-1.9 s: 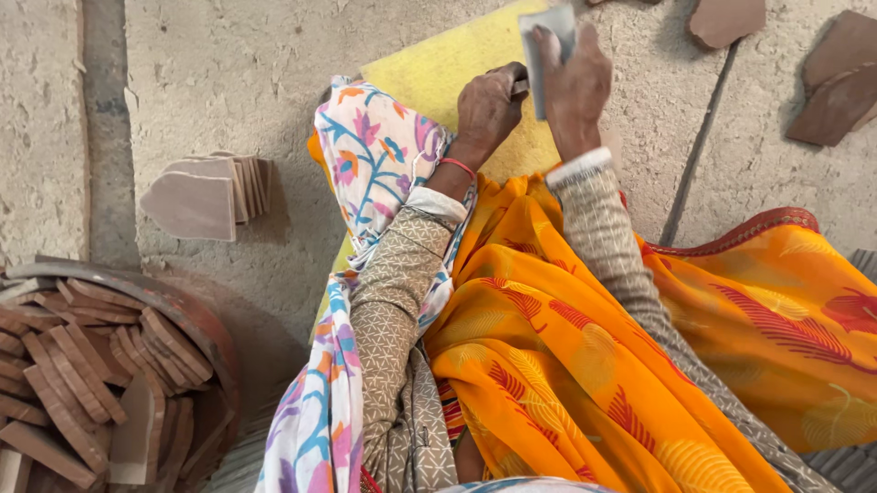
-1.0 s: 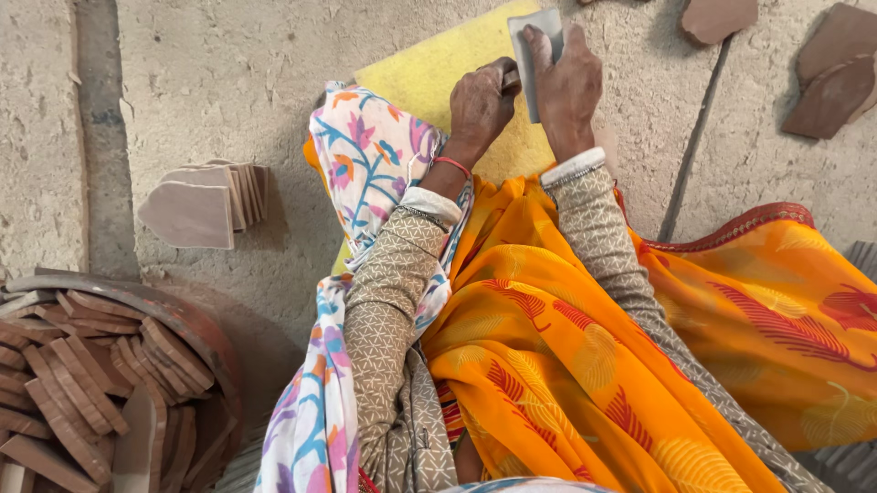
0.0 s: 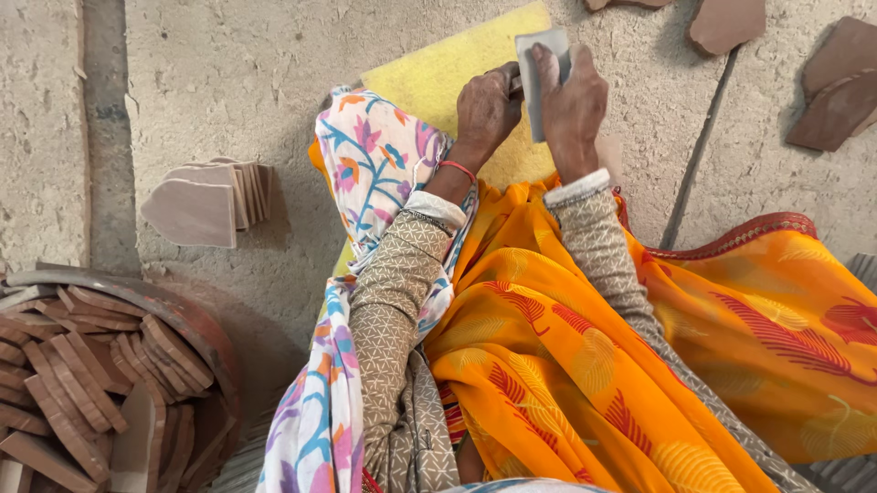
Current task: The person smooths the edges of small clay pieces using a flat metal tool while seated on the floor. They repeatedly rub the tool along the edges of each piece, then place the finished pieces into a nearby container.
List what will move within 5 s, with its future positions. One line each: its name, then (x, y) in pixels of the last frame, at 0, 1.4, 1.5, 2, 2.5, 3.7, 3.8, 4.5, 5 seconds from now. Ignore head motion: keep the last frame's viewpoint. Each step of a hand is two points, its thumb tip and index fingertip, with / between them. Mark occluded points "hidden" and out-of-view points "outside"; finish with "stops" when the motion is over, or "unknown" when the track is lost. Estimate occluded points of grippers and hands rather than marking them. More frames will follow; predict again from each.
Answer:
brown clay tile: (515, 85) (520, 85) (520, 87) (508, 87) (521, 93) (531, 94) (532, 84) (543, 91) (528, 92)
flat grey smoothing tool: (543, 77) (560, 87) (560, 91) (539, 80) (558, 84) (573, 100) (587, 97) (579, 78) (546, 77)
left hand: (521, 85)/(523, 74) (513, 97)/(511, 75) (513, 96)/(515, 68) (517, 93)/(522, 75) (523, 104)/(531, 78) (528, 101)/(536, 75) (523, 97)/(530, 74) (534, 95)/(538, 85) (507, 98)/(508, 98)
right hand: (540, 50)/(559, 67) (558, 56)/(576, 87) (555, 65)/(570, 89) (539, 59)/(560, 74) (554, 63)/(581, 70) (568, 79)/(597, 86) (585, 71)/(610, 81) (587, 52)/(613, 32) (542, 124)/(552, 44)

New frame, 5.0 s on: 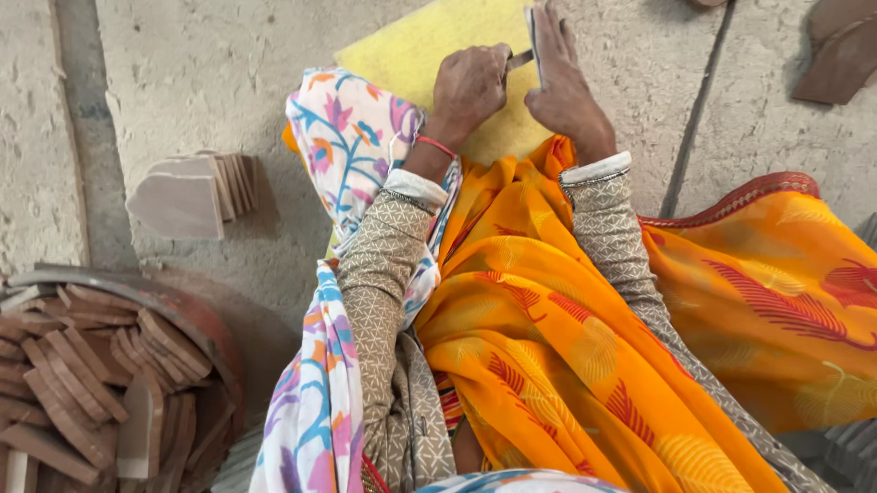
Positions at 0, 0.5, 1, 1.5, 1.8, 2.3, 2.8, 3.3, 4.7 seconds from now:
brown clay tile: (517, 62) (525, 67) (537, 62) (537, 61) (526, 63) (532, 54) (533, 57) (532, 55) (489, 65)
flat grey smoothing tool: (534, 44) (535, 51) (548, 51) (551, 49) (536, 59) (540, 55) (543, 51) (545, 38) (519, 64)
left hand: (496, 69)/(497, 70) (513, 79)/(513, 72) (522, 78)/(525, 70) (522, 73)/(523, 70) (518, 66)/(518, 66) (526, 62)/(523, 58) (523, 62)/(530, 53) (519, 64)/(518, 59) (498, 64)/(491, 56)
right hand: (533, 95)/(538, 7) (530, 104)/(549, 39) (535, 92)/(566, 34) (539, 99)/(569, 34) (527, 134)/(545, 67) (523, 129)/(536, 70) (530, 85)/(554, 26) (548, 83)/(559, 13) (522, 96)/(513, 32)

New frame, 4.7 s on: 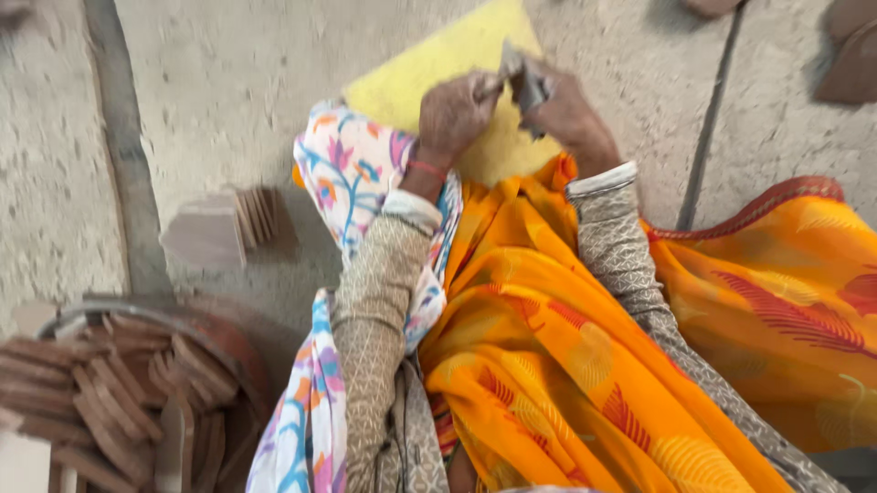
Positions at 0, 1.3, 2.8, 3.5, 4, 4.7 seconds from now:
brown clay tile: (492, 85) (499, 93) (502, 89) (516, 77) (525, 78) (530, 74)
flat grey smoothing tool: (522, 82) (524, 85) (529, 65) (530, 59) (536, 56) (541, 49)
left hand: (501, 84)/(494, 77) (506, 92)/(493, 91) (513, 86)/(496, 89) (520, 76)/(511, 82) stops
right hand: (527, 113)/(515, 51) (526, 112)/(518, 50) (532, 98)/(522, 52) (533, 113)/(533, 48) (542, 113)/(547, 49) (541, 103)/(559, 36)

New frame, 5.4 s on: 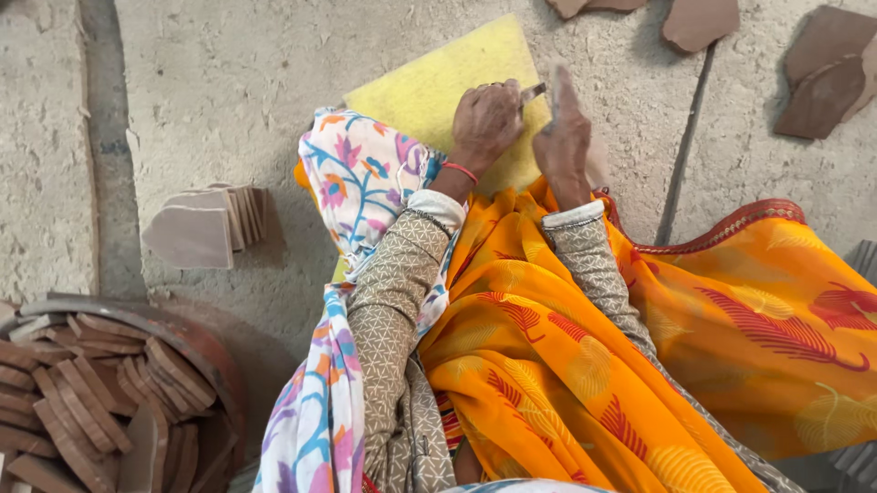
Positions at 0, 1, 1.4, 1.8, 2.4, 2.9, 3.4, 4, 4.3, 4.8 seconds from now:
brown clay tile: (529, 93) (513, 89) (511, 98) stops
flat grey smoothing tool: (552, 88) (526, 94) (519, 97) (527, 92) (524, 76) (525, 78) (523, 81) (530, 77) stops
left hand: (513, 102)/(507, 101) (510, 102)/(508, 102) (516, 104)/(511, 104) (499, 112)/(502, 110) (492, 112)/(494, 110) (496, 109)/(496, 110) (502, 110)/(504, 106) (499, 111)/(503, 106) stops
right hand: (549, 125)/(563, 61) (534, 134)/(534, 73) (531, 139)/(525, 79) (535, 133)/(536, 74) (531, 122)/(540, 60) (533, 130)/(543, 66) (522, 136)/(532, 75) (533, 126)/(545, 65) (539, 135)/(549, 71) (531, 127)/(544, 65)

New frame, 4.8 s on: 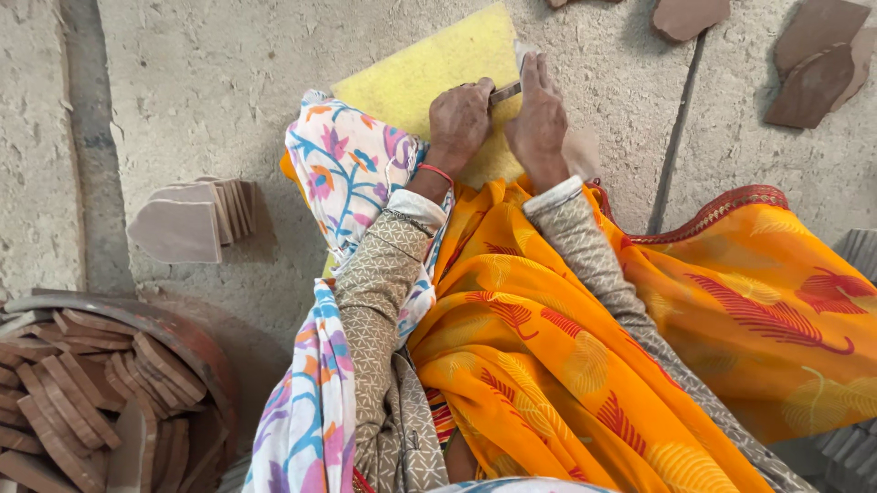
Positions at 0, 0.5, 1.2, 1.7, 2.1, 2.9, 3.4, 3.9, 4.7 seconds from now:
flat grey smoothing tool: (523, 63) (522, 61) (522, 71) (517, 77) (528, 67) (527, 84) (525, 94) (543, 86) (542, 118)
left hand: (485, 99)/(486, 97) (489, 95)/(488, 96) (484, 98)/(485, 100) (480, 102)/(483, 102) (482, 103)/(482, 104) (480, 83)/(480, 80) (470, 94)/(481, 90) (478, 113)/(480, 111) (477, 107)/(478, 108)
right hand: (523, 118)/(535, 55) (517, 113)/(535, 48) (524, 129)/(536, 67) (523, 134)/(530, 71) (532, 120)/(540, 61) (529, 78)/(528, 57) (538, 83)/(538, 82) (529, 60)/(556, 72) (529, 89)/(551, 109)

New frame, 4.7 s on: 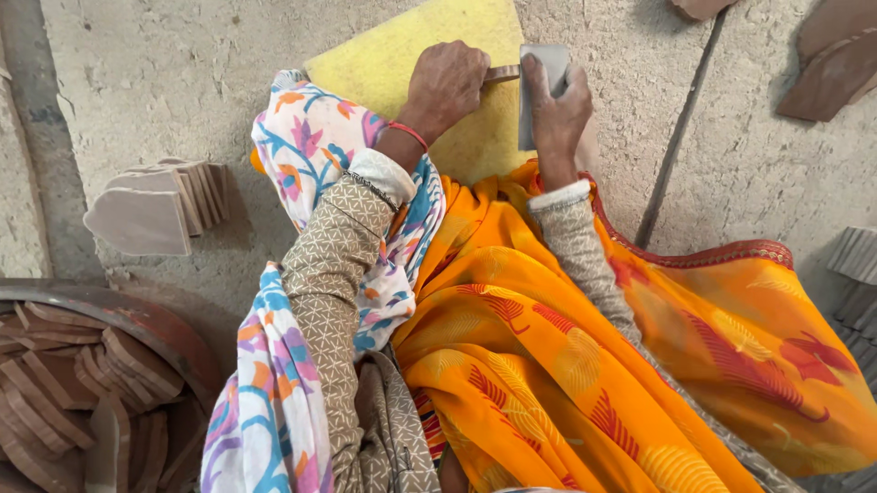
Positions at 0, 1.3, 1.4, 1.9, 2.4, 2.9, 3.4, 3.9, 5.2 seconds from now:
brown clay tile: (500, 74) (503, 60) (505, 61) (507, 63) (509, 51) (500, 56) (503, 60) (506, 61) (495, 56)
flat grey smoothing tool: (541, 90) (558, 75) (557, 65) (557, 69) (570, 118) (524, 36) (519, 23) (545, 51) (535, 85)
left hand: (471, 77)/(473, 77) (480, 69)/(476, 61) (482, 73)/(476, 66) (482, 68)/(481, 65) (477, 61)/(479, 59) (487, 55)/(484, 55) (490, 60)/(484, 66) (486, 66)/(485, 63) (479, 64)/(475, 64)
right hand: (529, 58)/(551, 80) (544, 52)/(589, 45) (545, 45)/(586, 38) (546, 50)/(587, 46) (560, 92)/(594, 99) outside outside/(547, 4) (545, 20)/(571, 26) (525, 62)/(558, 67)

